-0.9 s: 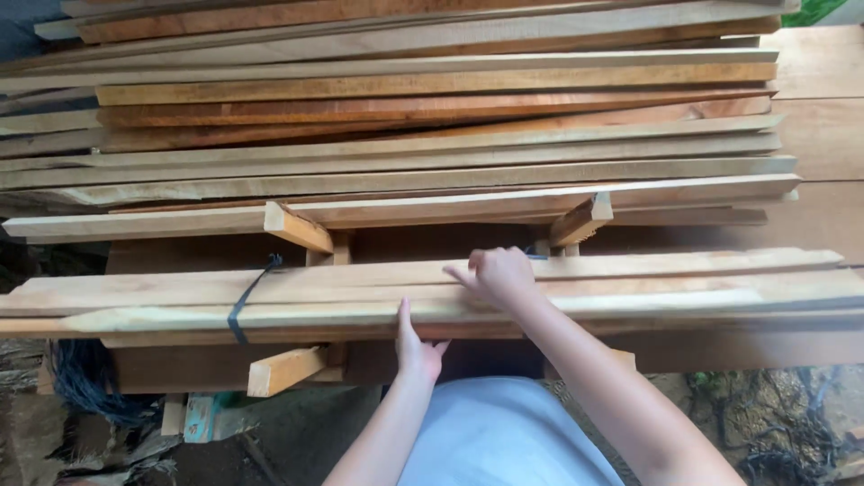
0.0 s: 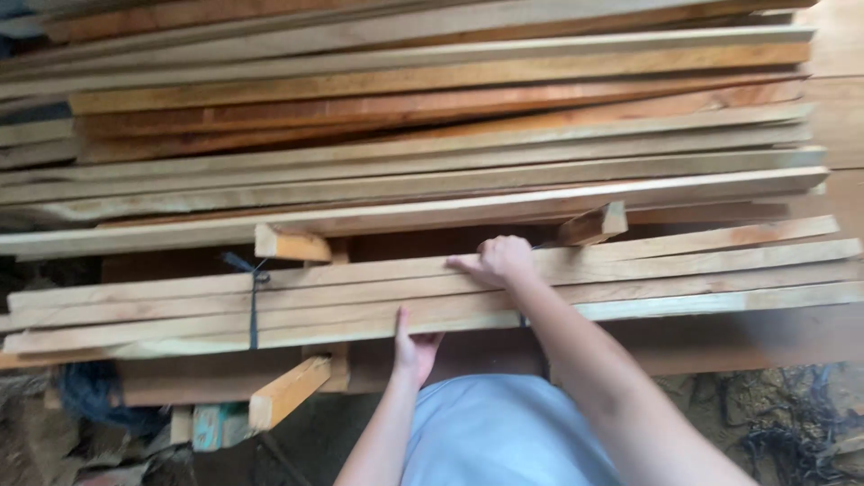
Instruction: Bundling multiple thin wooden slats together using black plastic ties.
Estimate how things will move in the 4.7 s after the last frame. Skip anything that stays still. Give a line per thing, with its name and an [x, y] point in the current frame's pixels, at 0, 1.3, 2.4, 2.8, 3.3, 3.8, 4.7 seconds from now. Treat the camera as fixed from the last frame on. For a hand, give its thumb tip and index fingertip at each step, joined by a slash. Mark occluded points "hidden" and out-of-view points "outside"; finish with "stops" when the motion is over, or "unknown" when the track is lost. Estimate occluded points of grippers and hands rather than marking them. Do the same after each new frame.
bundle of wooden slats with black ties: [405, 296] [406, 300] [400, 293] [397, 298] [387, 296] stops
left hand: [399, 301]/[419, 310] [515, 252]/[496, 257] [417, 293]/[394, 268] [414, 296]/[391, 268] [385, 330]/[388, 334] [343, 402]/[346, 408] [353, 363]/[381, 356]
right hand: [448, 261]/[484, 265] [585, 269]/[555, 300] [446, 304]/[449, 305] [414, 271]/[429, 263] [413, 267]/[426, 259] [427, 257]/[459, 254] [422, 262]/[457, 259]

